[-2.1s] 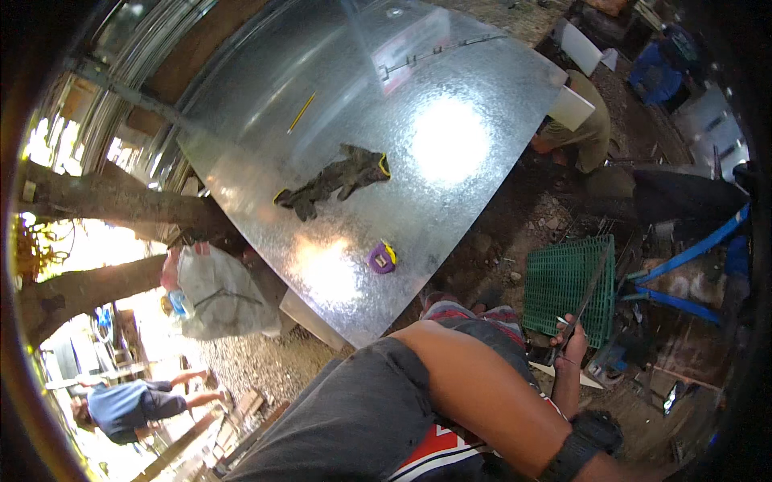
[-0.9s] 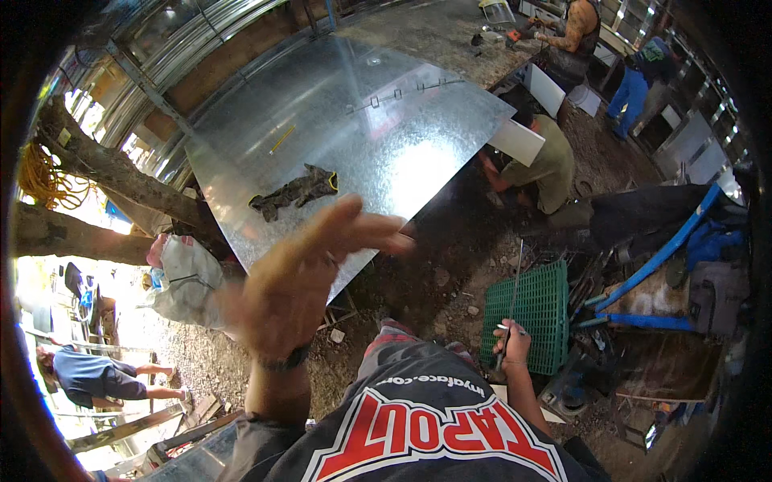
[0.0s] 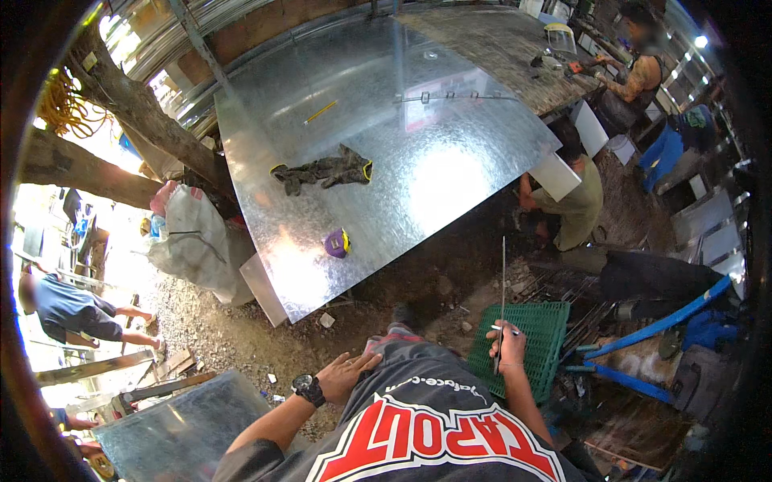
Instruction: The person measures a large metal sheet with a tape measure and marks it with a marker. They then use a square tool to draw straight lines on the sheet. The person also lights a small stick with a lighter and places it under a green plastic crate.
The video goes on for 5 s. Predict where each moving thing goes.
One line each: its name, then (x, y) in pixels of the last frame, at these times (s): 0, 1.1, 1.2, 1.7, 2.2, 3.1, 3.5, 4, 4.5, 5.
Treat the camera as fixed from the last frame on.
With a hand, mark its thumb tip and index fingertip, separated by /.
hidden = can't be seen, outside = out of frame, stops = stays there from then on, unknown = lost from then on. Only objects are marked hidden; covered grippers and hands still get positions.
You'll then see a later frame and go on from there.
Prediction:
metal try square with black handle: (503, 296) (453, 279) (453, 278) (451, 280) (449, 279) (443, 241) (447, 192) (428, 170) (420, 170) (421, 174)
marker pen: (497, 328) (485, 307) (484, 309) (483, 318) (484, 314) (466, 292) (498, 270) (549, 242) (537, 214) (533, 215)
left hand: (365, 403)/(379, 356) (347, 394)/(355, 342) (346, 392)/(357, 339) (350, 386)/(364, 337) (351, 389)/(363, 339) (444, 290)/(449, 274) (455, 236)/(452, 229) (419, 196)/(411, 188) (411, 197)/(397, 185) (418, 214)/(405, 194)
right hand: (505, 323)/(496, 323) (474, 303)/(468, 311) (473, 305)/(468, 313) (473, 315)/(469, 325) (471, 309)/(467, 320) (458, 281)/(454, 280) (493, 265)/(494, 258) (545, 233)/(543, 239) (530, 217)/(533, 214) (524, 217)/(526, 216)

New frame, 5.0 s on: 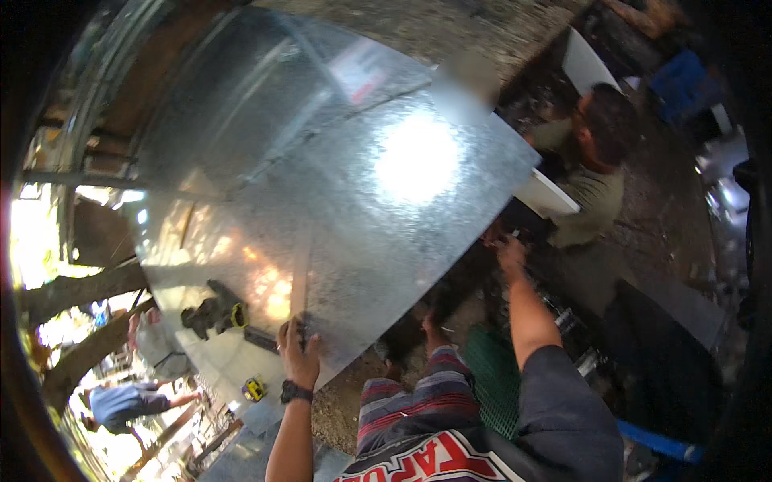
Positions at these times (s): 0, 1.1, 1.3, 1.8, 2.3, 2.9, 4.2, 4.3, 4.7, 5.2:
metal try square with black handle: (297, 301) (294, 333) stops
marker pen: (511, 236) (500, 369) (455, 409) hidden hidden hidden hidden hidden hidden hidden
thin wooden stick: hidden (460, 343) (418, 392) (253, 431) (306, 453) (278, 439) (289, 460) (283, 458) (243, 379) (277, 397)
purple and yellow tape measure: (253, 389) (253, 389) (253, 389) (253, 389) (253, 389) (253, 389) (253, 389) (253, 389) (253, 384) (285, 398)
left hand: (316, 339)/(294, 318) (378, 406)/(374, 390) (382, 420)/(391, 398) (259, 439)/(258, 429) (311, 458)/(311, 451) (282, 445)/(282, 441) (293, 464)/(291, 458) (289, 462)/(285, 454) (269, 389)/(243, 375) (297, 404)/(276, 386)
right hand: (497, 243)/(501, 237) (496, 366)/(493, 367) (467, 416)/(463, 416) (335, 387)/(326, 377) (349, 386)/(347, 379) (415, 377)/(419, 369) (418, 395)/(424, 390) (418, 396)/(423, 390) (330, 402)/(327, 394) (299, 385)/(293, 378)

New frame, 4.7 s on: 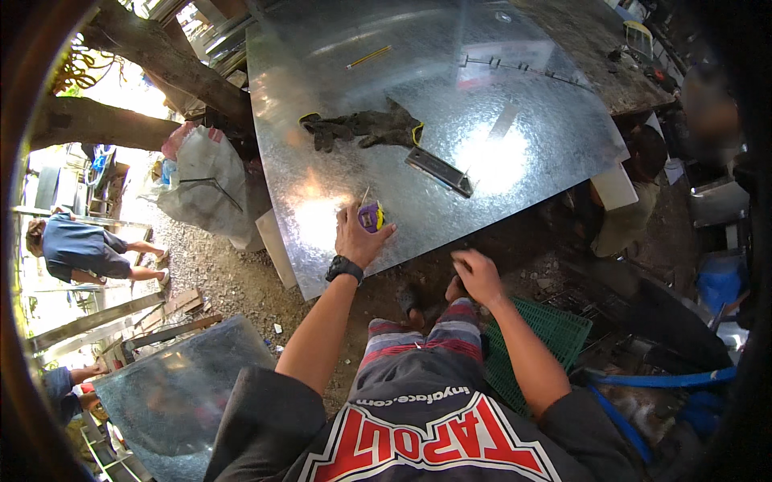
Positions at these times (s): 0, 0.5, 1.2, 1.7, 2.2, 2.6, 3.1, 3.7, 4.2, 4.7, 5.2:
thin wooden stick: (359, 207) (389, 244) (383, 233) (381, 241) (384, 239) (383, 241) (382, 240) (377, 260) (373, 280) (345, 332) (340, 341)
purple and yellow tape measure: (370, 217) (402, 247) (387, 234) (386, 240) (385, 239) (386, 239) (385, 239) (373, 227) (372, 210) stops
left hand: (390, 229)/(359, 204) (414, 258)/(395, 231) (396, 238)/(390, 231) (395, 239)/(389, 236) (394, 240)/(388, 236) (395, 241)/(388, 238) (397, 243)/(389, 237) (391, 238)/(369, 208) (378, 285)/(369, 258) (354, 335)/(344, 311) (347, 343)/(338, 319)
right hand: (457, 264)/(454, 255) (416, 243)/(410, 234) (443, 223)/(442, 219) (490, 286)/(491, 278) (490, 329)/(491, 325) (484, 332)/(485, 330) (476, 347)/(486, 342) (472, 338)/(474, 334) (474, 335)/(478, 336) (474, 329)/(479, 333) (469, 320)/(474, 324)

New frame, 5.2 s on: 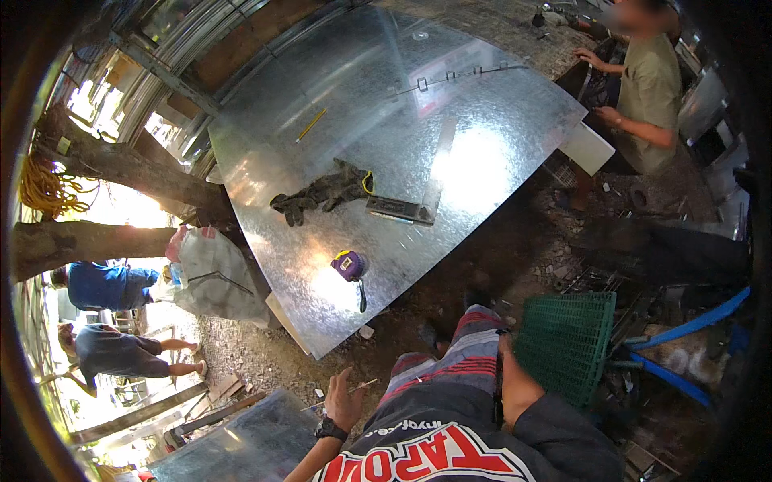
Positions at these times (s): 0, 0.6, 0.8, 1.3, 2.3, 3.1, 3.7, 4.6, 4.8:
thin wooden stick: (356, 388) (373, 369) (386, 361) (417, 291) (338, 346) (354, 377) (381, 329) (383, 388) (344, 432)
left hand: (363, 388)/(349, 369) (375, 374)/(366, 352) (400, 358)/(390, 330) (422, 295)/(394, 261) (351, 348)/(350, 327) (363, 380)/(367, 363) (383, 336)/(383, 302) (383, 394)/(385, 377) (351, 435)/(349, 427)
right hand: (489, 334)/(497, 336) (491, 343)/(498, 343) (497, 364)/(503, 358) (514, 350)/(514, 354) (483, 367)/(488, 362) (484, 385)/(487, 375) (477, 381)/(470, 383) (467, 377)/(471, 375) (469, 373)/(465, 373)

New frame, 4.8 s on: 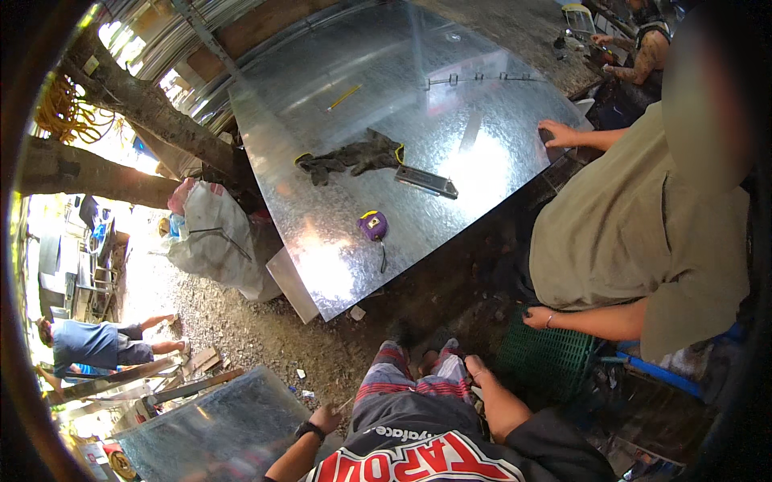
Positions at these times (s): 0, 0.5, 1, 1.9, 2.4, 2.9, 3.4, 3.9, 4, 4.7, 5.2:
thin wooden stick: (338, 408) (302, 384) (296, 367) (311, 380) (309, 388) (294, 358) (250, 324) (181, 342) (179, 344) (167, 347) (157, 340)
blue lighter: hidden hidden hidden hidden hidden hidden (343, 367) (230, 339) (224, 340) (209, 336) (205, 331)
left hand: (346, 411)/(342, 404) (308, 395)/(304, 387) (298, 376)/(298, 367) (313, 388)/(312, 378) (311, 396)/(310, 385) (291, 370)/(293, 360) (249, 328)/(255, 325) (190, 338)/(192, 330) (188, 341)/(189, 332) (179, 346)/(178, 338) (170, 340)/(167, 333)
right hand: (465, 357)/(460, 359) (448, 364)/(449, 366) (443, 363)/(444, 366) (423, 381)/(427, 383) (423, 392)/(427, 395) (423, 385)/(425, 385) (342, 357)/(344, 348) (225, 316)/(228, 335) (219, 317)/(221, 335) (204, 317)/(200, 324) (195, 334)/(207, 325)

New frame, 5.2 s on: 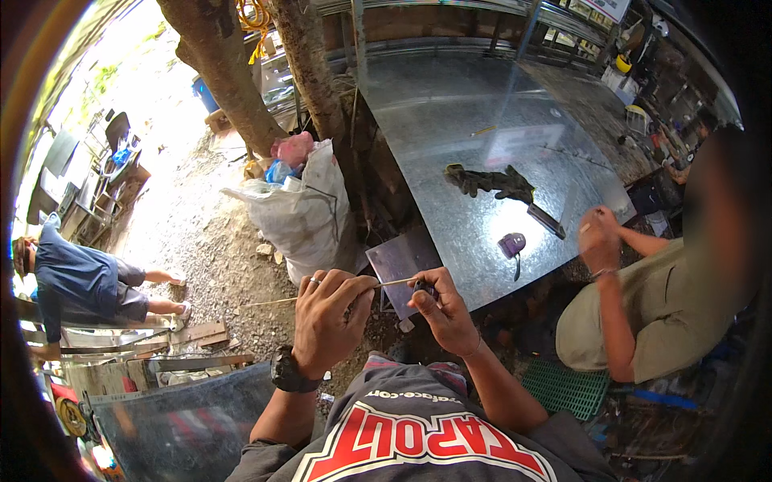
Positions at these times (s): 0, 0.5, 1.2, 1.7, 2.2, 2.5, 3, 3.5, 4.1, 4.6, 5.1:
thin wooden stick: (335, 292) (331, 297) (331, 299) (332, 300) (281, 362) (254, 452) outside outside outside stops
blue lighter: (426, 290) (426, 293) (422, 296) (423, 298) (373, 326) (312, 390) (249, 437) (228, 435) stops
left hand: (369, 295)/(372, 284) (364, 305)/(370, 292) (366, 306)/(371, 294) (366, 309)/(371, 297) (319, 354)/(316, 344) (275, 432)/(267, 428) outside (223, 478)/(214, 475) (219, 469)/(211, 468) stops
right hand: (420, 292)/(412, 287) (409, 298)/(413, 289) (408, 303)/(412, 293) (408, 306)/(412, 295) (357, 341)/(362, 325) (300, 410)/(302, 392) (251, 451)/(242, 442) (231, 447)/(223, 440) stops

